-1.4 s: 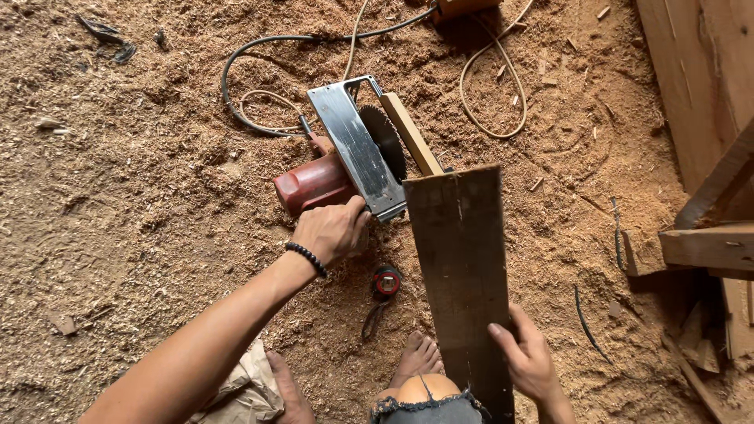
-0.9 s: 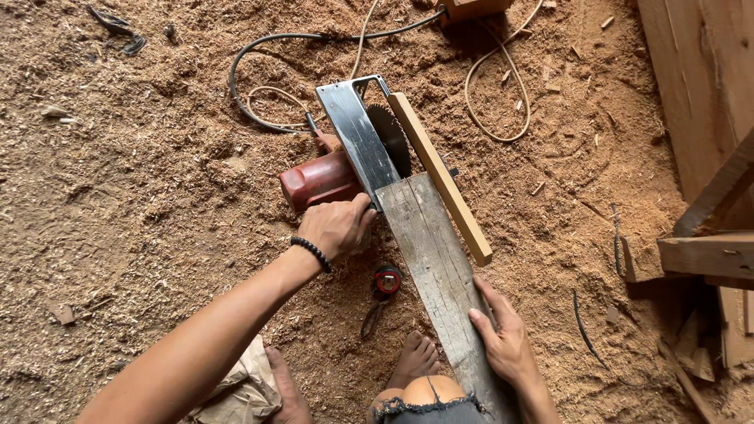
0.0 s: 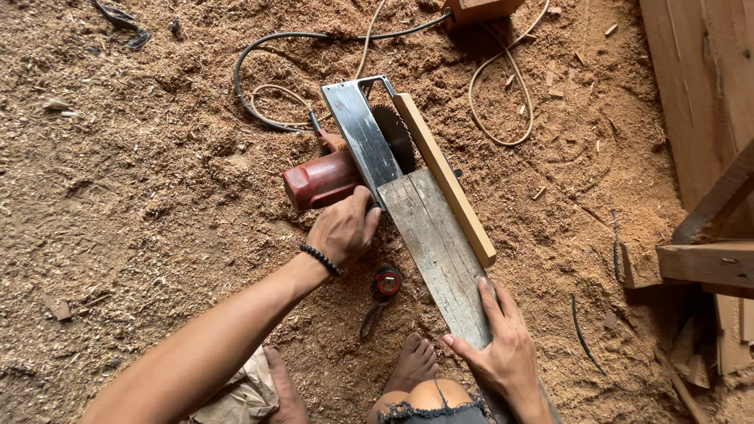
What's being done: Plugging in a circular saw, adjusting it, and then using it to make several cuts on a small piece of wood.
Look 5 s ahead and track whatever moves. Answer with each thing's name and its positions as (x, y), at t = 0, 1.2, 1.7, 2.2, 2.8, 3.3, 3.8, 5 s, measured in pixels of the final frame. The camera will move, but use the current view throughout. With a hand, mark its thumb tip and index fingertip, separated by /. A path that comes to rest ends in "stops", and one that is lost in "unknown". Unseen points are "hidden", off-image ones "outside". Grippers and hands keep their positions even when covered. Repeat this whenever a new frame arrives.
wooden plank: (454, 286) (459, 283) (459, 283) (457, 281) (457, 283) (539, 308) (594, 177) (409, 57)
left hand: (375, 215)/(368, 213) (385, 225)/(380, 207) (403, 225)/(387, 198) (407, 231)/(389, 201) (383, 220)/(386, 215) (383, 219)/(389, 213) (372, 216)/(369, 224) (376, 221)/(368, 223)
right hand: (450, 344)/(486, 283) (449, 342)/(484, 284) (449, 345)/(485, 288) (452, 346)/(488, 289) (450, 341)/(487, 286) (535, 359)/(546, 325) (640, 216)/(637, 153) (404, 11)/(407, 26)

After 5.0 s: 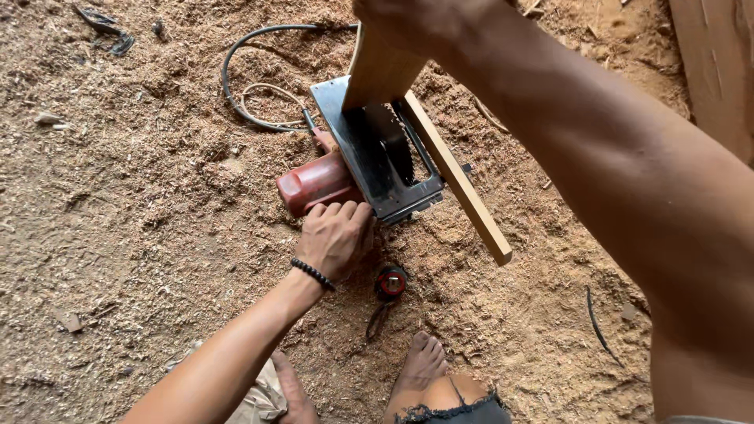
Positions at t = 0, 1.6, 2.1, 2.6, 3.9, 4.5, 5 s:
wooden plank: (383, 53) hidden (390, 63) (546, 49) (496, 291) stops

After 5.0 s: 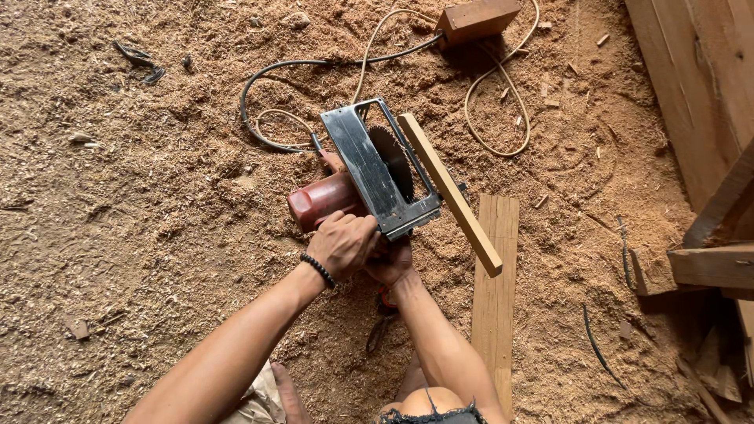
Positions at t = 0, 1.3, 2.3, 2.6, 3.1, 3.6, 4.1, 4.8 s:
wooden plank: (494, 298) (497, 297) (552, 306) (470, 302) (471, 311) (469, 305) (468, 296) (466, 293)
left hand: (379, 243)/(369, 240) (319, 222)/(319, 212) (336, 210)/(324, 210) (380, 286)/(378, 283) (405, 251)/(413, 249) (383, 234)/(402, 226) (381, 229)/(400, 219) (376, 226)/(396, 218)
right hand: (398, 231)/(391, 247) (472, 352)/(526, 339) (541, 387)/(548, 368) (529, 406)/(509, 361) outside/(488, 366) (461, 414)/(480, 354) (497, 382)/(480, 346) (506, 364)/(476, 338)

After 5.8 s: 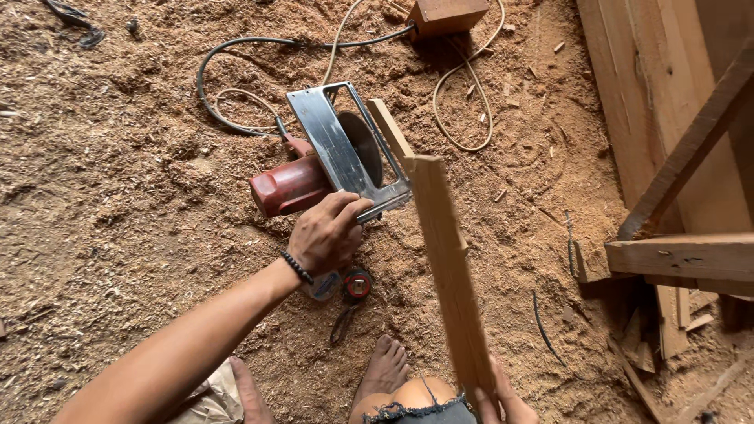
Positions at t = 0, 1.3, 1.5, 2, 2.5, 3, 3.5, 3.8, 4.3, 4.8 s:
wooden plank: (457, 294) (431, 297) (431, 297) (428, 301) (430, 302) (512, 302) (479, 275) stops
left hand: (359, 228)/(369, 208) (398, 222)/(393, 194) (391, 215)/(392, 199) (372, 194)/(386, 206) (368, 206)/(388, 209) (335, 207)/(316, 208) (342, 227)/(330, 223) (344, 225)/(332, 224) (333, 228)/(329, 224) (333, 227)/(331, 223)
right hand: (486, 380)/(485, 365) (477, 384)/(483, 354) (477, 385)/(487, 355) (477, 385)/(486, 359) (476, 386)/(484, 357) (515, 351)/(525, 337) (362, 247)/(350, 236) (353, 229)/(342, 221) (344, 224)/(346, 205) (332, 224)/(333, 206)

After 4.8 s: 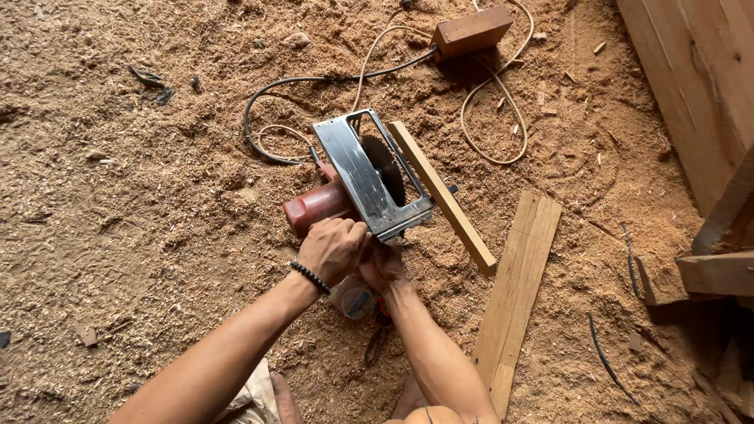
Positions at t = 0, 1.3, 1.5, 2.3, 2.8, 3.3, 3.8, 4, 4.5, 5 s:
wooden plank: (515, 297) (515, 297) (515, 297) (512, 298) (547, 275) (470, 312) (463, 313) (462, 308) (461, 299) (454, 291)
left hand: (360, 246)/(359, 243) (364, 246)/(361, 242) (365, 245)/(361, 238) (310, 228)/(302, 247) (352, 218)/(337, 224) (387, 314)/(386, 306) (380, 234)/(392, 231) stops
right hand: (363, 244)/(364, 227) (389, 227)/(383, 245) (384, 232)/(383, 250) (489, 365)/(522, 366) (548, 381)/(559, 354) (514, 419)/(510, 403) outside/(494, 395) (493, 420)/(494, 394) outside/(499, 385) outside/(491, 367)

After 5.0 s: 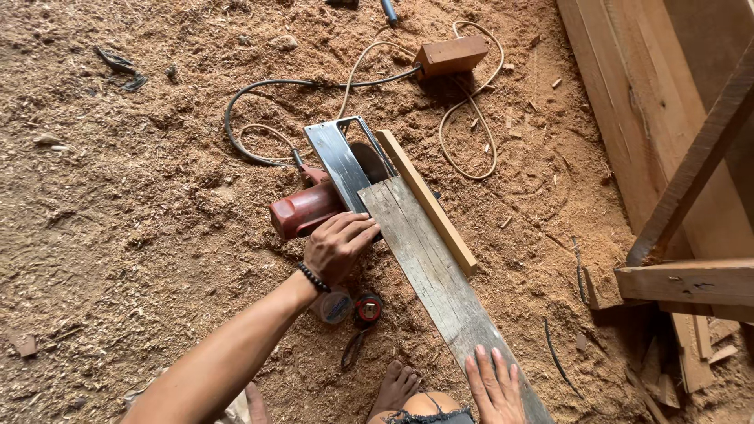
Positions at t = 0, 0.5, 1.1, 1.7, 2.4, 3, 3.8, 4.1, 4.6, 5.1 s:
wooden plank: (448, 296) (440, 285) (425, 264) (408, 238) (401, 232) (384, 203) (370, 180) (367, 179) (370, 172) (480, 164)
right hand: outside/(470, 368) (464, 388)/(460, 353) (468, 355)/(438, 309) (441, 307)/(415, 268) (433, 332)/(425, 301) (418, 288)/(402, 264) (404, 269)/(393, 244) (422, 291)/(407, 265) (425, 271)/(409, 249) (532, 307)/(545, 268)

